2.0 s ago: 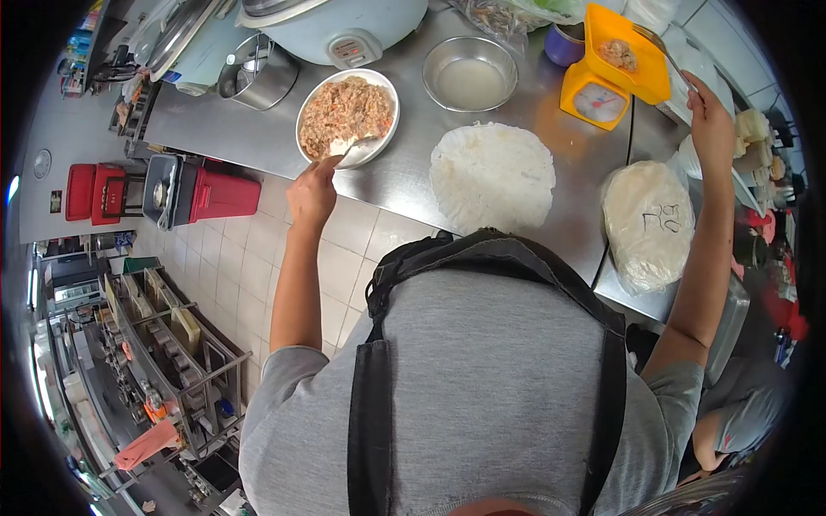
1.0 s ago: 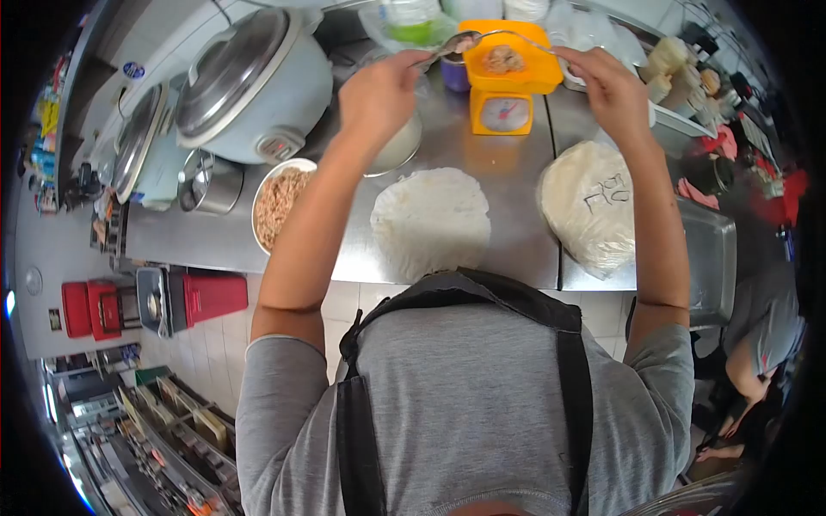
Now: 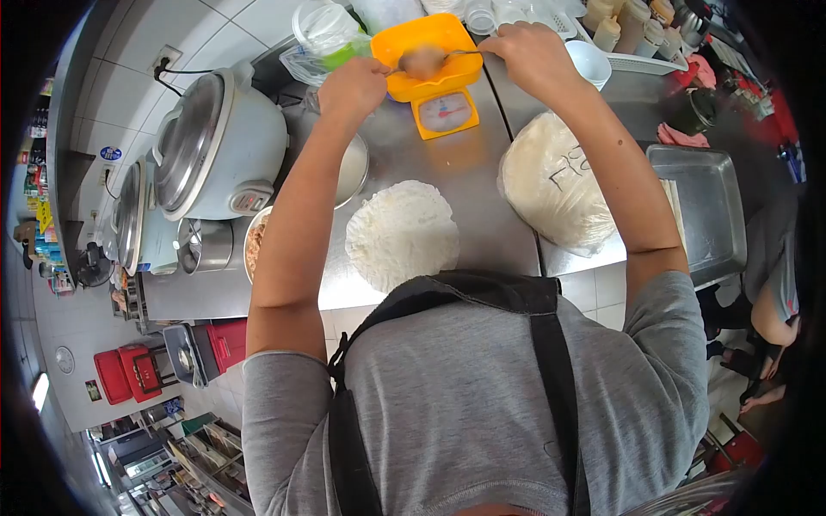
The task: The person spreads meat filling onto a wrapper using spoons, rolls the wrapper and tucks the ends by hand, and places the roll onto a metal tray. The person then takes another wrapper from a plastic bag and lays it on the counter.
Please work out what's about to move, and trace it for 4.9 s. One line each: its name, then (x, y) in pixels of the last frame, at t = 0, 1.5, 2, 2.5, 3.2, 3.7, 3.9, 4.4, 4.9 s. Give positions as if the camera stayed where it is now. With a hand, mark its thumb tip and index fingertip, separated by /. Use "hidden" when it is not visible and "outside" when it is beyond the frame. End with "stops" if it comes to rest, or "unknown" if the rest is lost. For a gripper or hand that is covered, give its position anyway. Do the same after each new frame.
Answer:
metal spoon: (392, 71) (369, 261) (378, 255) (368, 265) (374, 257) (404, 260) (381, 265) (406, 261) (414, 257)
metal fork: (472, 52) (435, 250) (440, 264) (449, 262) (438, 264) (455, 262) (465, 266) (473, 258) (475, 259)
portion of meat filling: (425, 61) (403, 243) (406, 247) (404, 249) (408, 248) stops
left hand: (377, 77)/(382, 70) (351, 285)/(359, 269) (367, 271)/(376, 257) (347, 293)/(360, 276) (364, 273)/(371, 261) (382, 280)/(393, 268) (363, 287)/(370, 276) (385, 281)/(394, 271) (385, 271)/(404, 261)
right hand: (509, 54)/(485, 48) (468, 269)/(444, 253) (471, 276)/(449, 265) (486, 278)/(462, 264) (469, 282)/(448, 266) (481, 278)/(465, 264) (489, 281)/(475, 267) (502, 271)/(486, 259) (505, 274)/(492, 264)

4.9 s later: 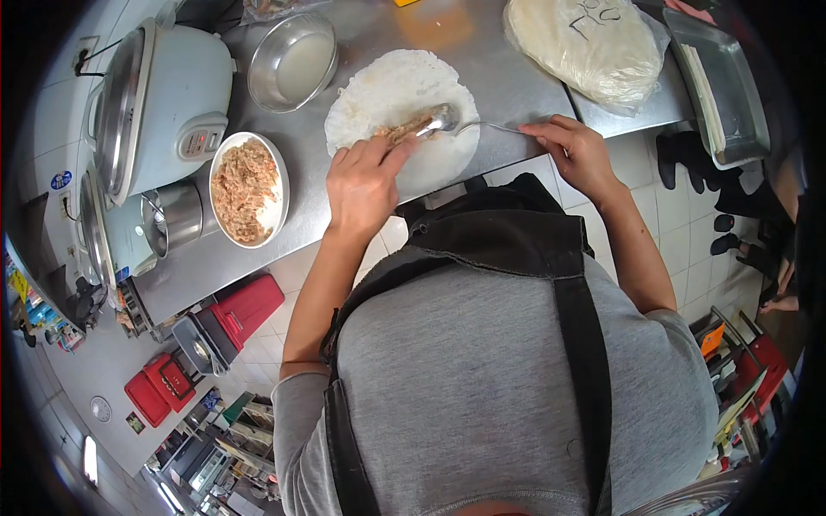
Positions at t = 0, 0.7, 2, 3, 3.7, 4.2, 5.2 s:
metal spoon: (422, 132) (415, 144) (355, 160) (348, 178) (328, 187) (388, 157) (397, 151)
metal fork: (501, 126) (485, 127) (460, 142) (449, 144) (423, 156) (468, 138) (482, 132)
portion of meat filling: (413, 128) (411, 132) (411, 134) (406, 138) (401, 140) (404, 138) (411, 135)
left hand: (387, 159)/(410, 139) (395, 175)/(403, 157) (341, 189)/(347, 171) (333, 209)/(340, 190) (316, 226)/(319, 205) (366, 190)/(377, 171) (384, 178)/(390, 157)
right hand: (542, 141)/(524, 129) (524, 142)/(507, 128) (501, 160)/(475, 145) (498, 161)/(473, 146) (473, 171)/(440, 155) (507, 149)/(482, 134) (518, 146)/(496, 131)

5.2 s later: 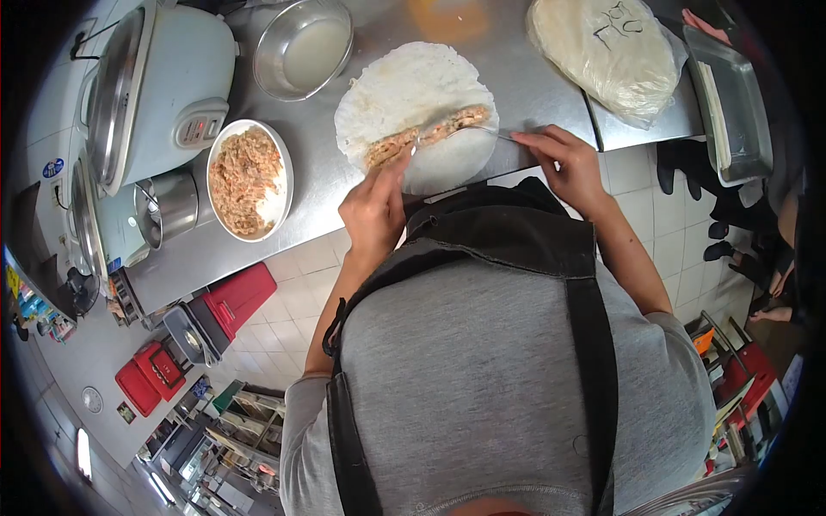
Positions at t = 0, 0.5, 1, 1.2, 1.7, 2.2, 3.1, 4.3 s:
metal spoon: (413, 148) (394, 160) (343, 167) (351, 181) (341, 188) (353, 192) (331, 191) (414, 147)
metal fork: (501, 134) (478, 141) (443, 159) (426, 156) (409, 163) (431, 160) (412, 163) (510, 131)
left hand: (397, 176)/(406, 155) (374, 191)/(386, 172) (338, 205)/(342, 184) (340, 212)/(345, 192) (332, 222)/(336, 200) (338, 225)/(345, 202) (319, 223)/(323, 201) (399, 174)/(406, 154)
right hand: (535, 151)/(516, 135) (516, 155)/(493, 142) (491, 172)/(464, 159) (478, 169)/(445, 155) (458, 176)/(424, 161) (479, 170)/(449, 155) (464, 176)/(428, 161) (549, 142)/(530, 129)

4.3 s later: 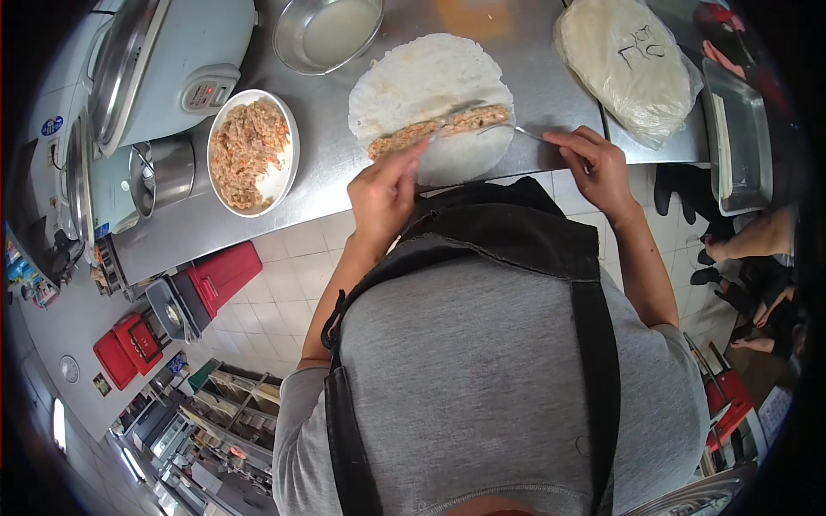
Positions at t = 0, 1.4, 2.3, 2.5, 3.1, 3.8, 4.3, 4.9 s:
metal spoon: (431, 137) (250, 215) stops
metal fork: (528, 133) (271, 144) stops
round white spring roll wrapper: (432, 110) (434, 110) (436, 83) (441, 77) (426, 79) (429, 85) (428, 82) (434, 88)
left hand: (411, 162)/(422, 142) (375, 202)/(376, 183) (401, 116)/(389, 110) (394, 98)/(383, 92) (421, 135)/(411, 100) (407, 145)/(404, 111) (428, 136)/(425, 90) (426, 136)/(418, 82)
right hand: (564, 150)/(548, 134) (465, 180)/(457, 172) (484, 100)/(489, 91) (481, 83)/(484, 71) (464, 126)/(445, 90) (478, 122)/(455, 101) (451, 128)/(430, 99) (461, 127)/(431, 94)

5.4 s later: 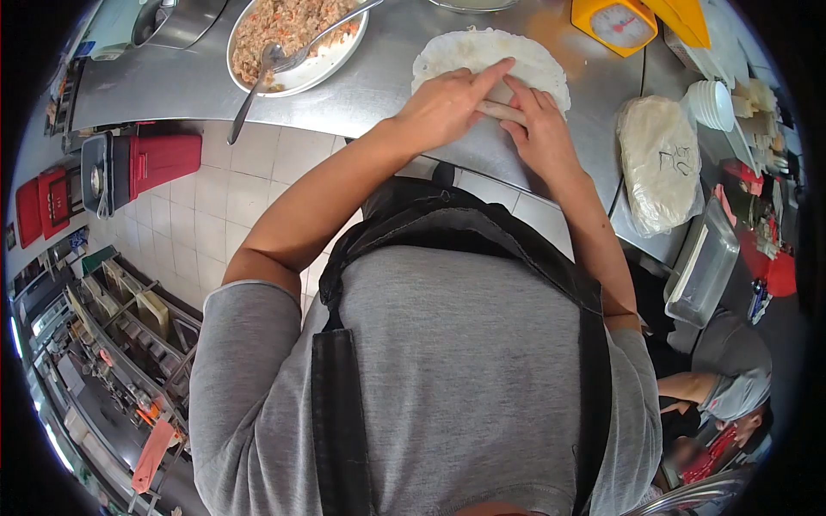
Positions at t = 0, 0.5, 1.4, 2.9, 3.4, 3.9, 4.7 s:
round white spring roll wrapper: (498, 85) (498, 85) (501, 78) (500, 69) (502, 61) (504, 58) (498, 78)
left hand: (477, 113)/(513, 63) (466, 112)/(502, 57) (479, 85)/(513, 44) (485, 91)/(519, 52) (488, 74)/(509, 35) (487, 76)/(513, 33) (480, 95)/(502, 38)
right hand: (507, 127)/(504, 79) (516, 129)/(514, 86) (523, 98)/(520, 89) (510, 98)/(506, 79) (511, 92)/(504, 74) (504, 86)/(499, 68) (507, 104)/(496, 80)

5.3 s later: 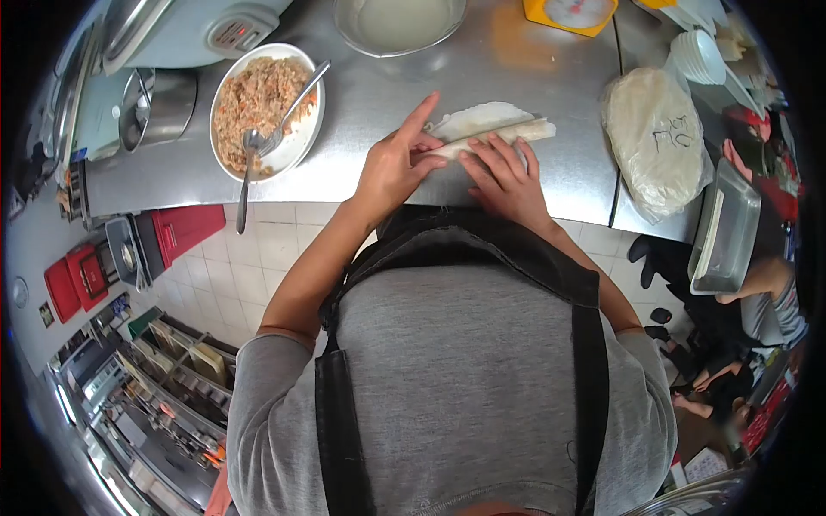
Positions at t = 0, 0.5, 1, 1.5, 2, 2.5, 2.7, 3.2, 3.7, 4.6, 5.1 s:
left hand: (443, 164)/(438, 102) (378, 6)/outside (436, 104)/(480, 109) (460, 115)/(511, 115) (388, 143)/(429, 138) (423, 132)/(434, 127) (424, 130)/(428, 129) (420, 129)/(416, 126) (415, 121)/(416, 119) (406, 104)/(407, 101) (390, 105)/(428, 94)

